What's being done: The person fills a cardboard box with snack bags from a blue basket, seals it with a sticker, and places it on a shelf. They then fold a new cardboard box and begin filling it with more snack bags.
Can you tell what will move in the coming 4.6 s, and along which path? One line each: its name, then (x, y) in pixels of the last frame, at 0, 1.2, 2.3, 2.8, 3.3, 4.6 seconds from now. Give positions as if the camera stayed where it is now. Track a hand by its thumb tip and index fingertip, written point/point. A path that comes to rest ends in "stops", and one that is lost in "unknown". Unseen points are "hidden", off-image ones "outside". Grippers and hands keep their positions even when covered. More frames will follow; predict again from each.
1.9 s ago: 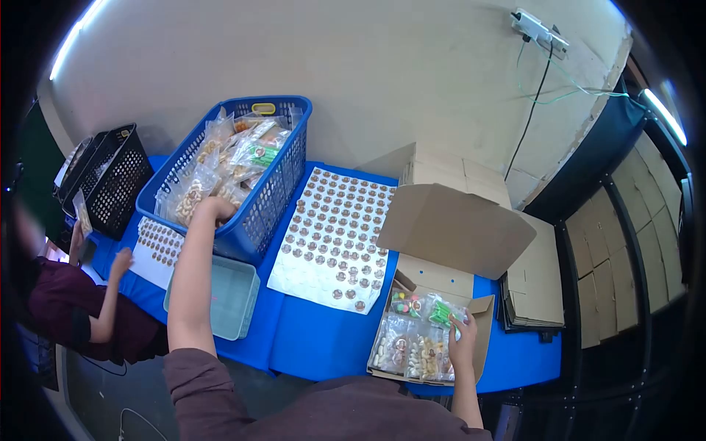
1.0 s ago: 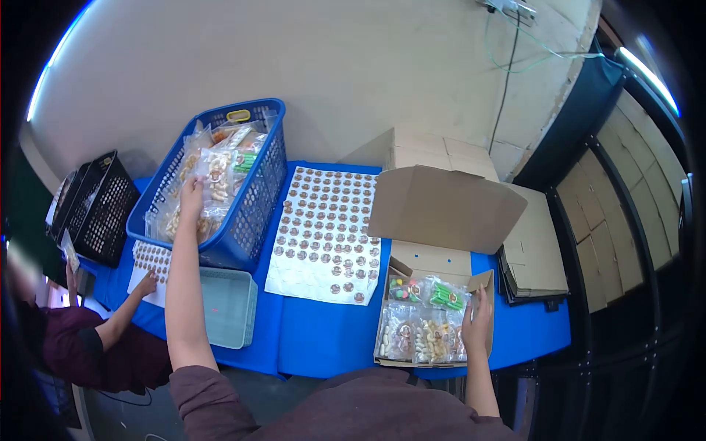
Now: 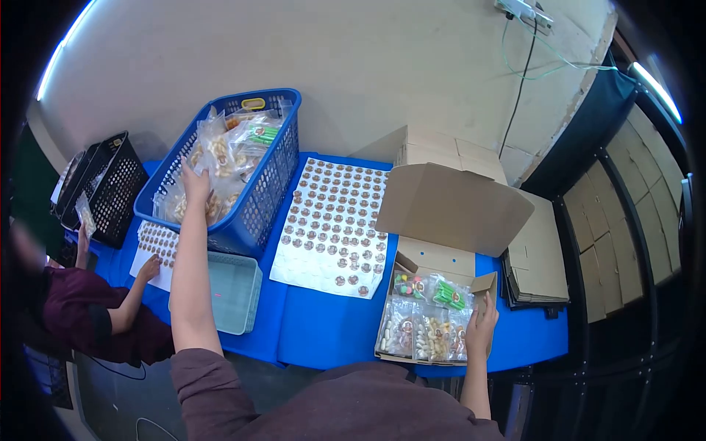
clear bag of pale yellow snacks: (219, 155) (239, 167) stops
clear bag of tan snacks: (176, 205) (177, 192) (168, 197) (165, 195) (163, 178) hidden
left hand: (202, 164)/(181, 153) (195, 204)/(199, 197) (215, 221)/(205, 223) (208, 235)/(209, 225) (186, 206)/(167, 190) (138, 186)/(119, 177)
right hand: (478, 310)/(488, 293) (472, 295)/(481, 279) (483, 308)/(494, 291) (410, 244)/(409, 228) (330, 248)/(323, 231) (159, 209)/(152, 197)

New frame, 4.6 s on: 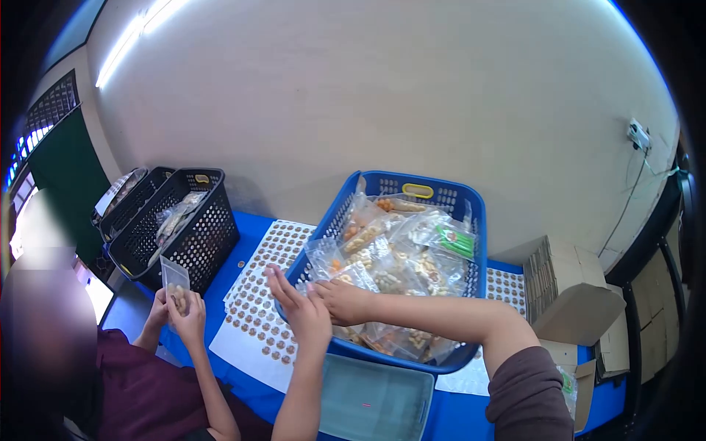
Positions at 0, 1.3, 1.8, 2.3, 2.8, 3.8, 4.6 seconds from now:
clear bag of white snacks: (425, 228) (438, 210) (540, 348) (558, 413) (584, 418) (587, 405) (604, 408)
left hand: (309, 288)/(274, 267) (331, 291)/(326, 280) (367, 368)/(359, 353) (535, 412)/(526, 401) (570, 414)/(562, 404) (569, 404)/(562, 394) (585, 405)/(581, 407)
right hand: (323, 316)/(309, 296) (447, 198)/(454, 190) (531, 311)/(522, 305) (546, 430)/(541, 417) (574, 409)/(565, 411) (573, 408)/(565, 400) (588, 407)/(587, 403)

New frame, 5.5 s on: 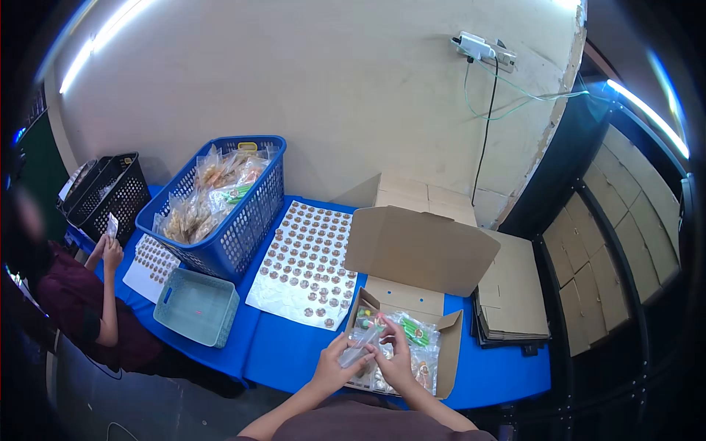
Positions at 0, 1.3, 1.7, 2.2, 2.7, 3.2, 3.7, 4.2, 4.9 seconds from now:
clear bag of white snacks: (363, 347) (368, 363) (369, 344) (427, 317) (397, 347) stops
left hand: (369, 361)/(364, 343) (357, 337)/(367, 332) (364, 340)/(367, 334) (363, 366)/(362, 340) (353, 356)/(354, 334) (334, 312)/(335, 303) (362, 300)/(366, 290) (367, 297)/(364, 295) (373, 302)/(355, 280)
right hand: (367, 350)/(380, 322) (377, 334)/(369, 332) (378, 338)/(379, 321) (467, 309)/(463, 306) (432, 351)/(450, 340) (466, 329)/(473, 315) (451, 321)/(452, 313) (444, 301)/(441, 302) (473, 307)/(456, 301)

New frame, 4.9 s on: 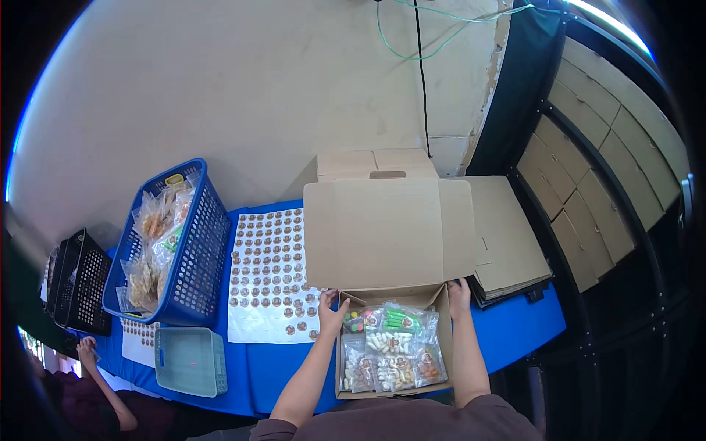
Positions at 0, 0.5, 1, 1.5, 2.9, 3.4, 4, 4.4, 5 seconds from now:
cardboard box with hinged lid: (392, 309) (393, 315) (397, 331) (392, 342) (396, 345) (395, 343) (391, 325) stops
left hand: (350, 302)/(324, 284) (329, 294)/(322, 293) (335, 321)/(328, 311) (337, 334)/(329, 322) (320, 358)/(323, 349) (346, 381)/(332, 362) (352, 355)/(333, 331) (351, 353)/(328, 334) (355, 364)/(325, 341)
right hand: (460, 275)/(440, 272) (458, 281)/(453, 280) (457, 306)/(464, 293) (442, 293)/(441, 285) (473, 324)/(475, 307) (451, 325)/(449, 315) (442, 315)/(449, 298) (385, 391)/(382, 353) (388, 384)/(388, 351)

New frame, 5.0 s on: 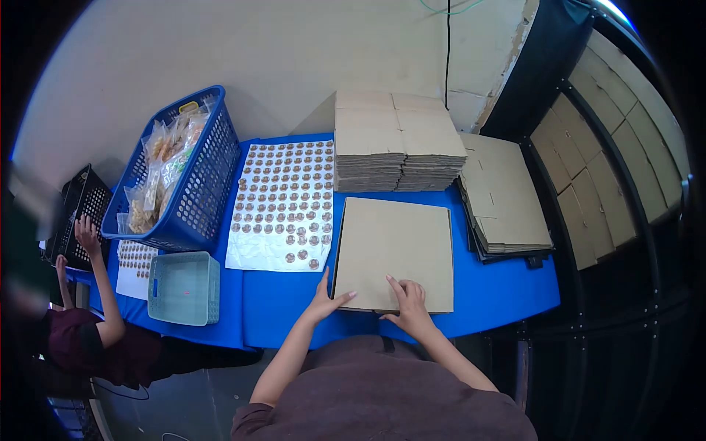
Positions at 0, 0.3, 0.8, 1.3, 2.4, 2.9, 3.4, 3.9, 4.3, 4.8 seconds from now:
round brown sticker: hidden hidden hidden (288, 257) (288, 257) (288, 257) (288, 257) (285, 243) (285, 242) (335, 250)
right hand: (385, 318)/(390, 279) (385, 317)/(389, 275) (382, 314)/(391, 266) (381, 315)/(384, 274) (382, 313)/(380, 288) (378, 311)/(375, 288) (361, 289)/(361, 266) (361, 290)/(361, 267) unknown

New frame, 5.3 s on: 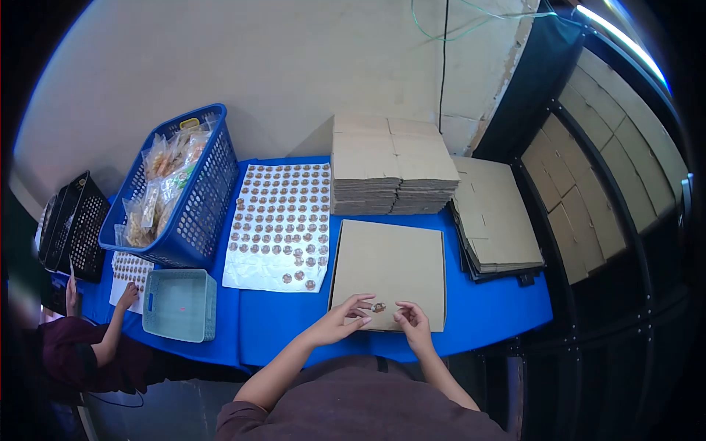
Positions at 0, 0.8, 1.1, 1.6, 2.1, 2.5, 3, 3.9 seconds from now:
round brown sticker: (378, 308) (386, 331) stops
left hand: (368, 318)/(373, 296) (382, 310)/(386, 296) (388, 311)/(386, 289) (391, 324)/(389, 291) (391, 324)/(390, 291) unknown
right hand: (397, 314)/(397, 308) (391, 333)/(399, 324) (390, 332)/(400, 326) (393, 330)/(407, 329) (392, 337)/(403, 348) (390, 334)/(383, 340) (389, 333)/(382, 340) (391, 338)/(395, 350)

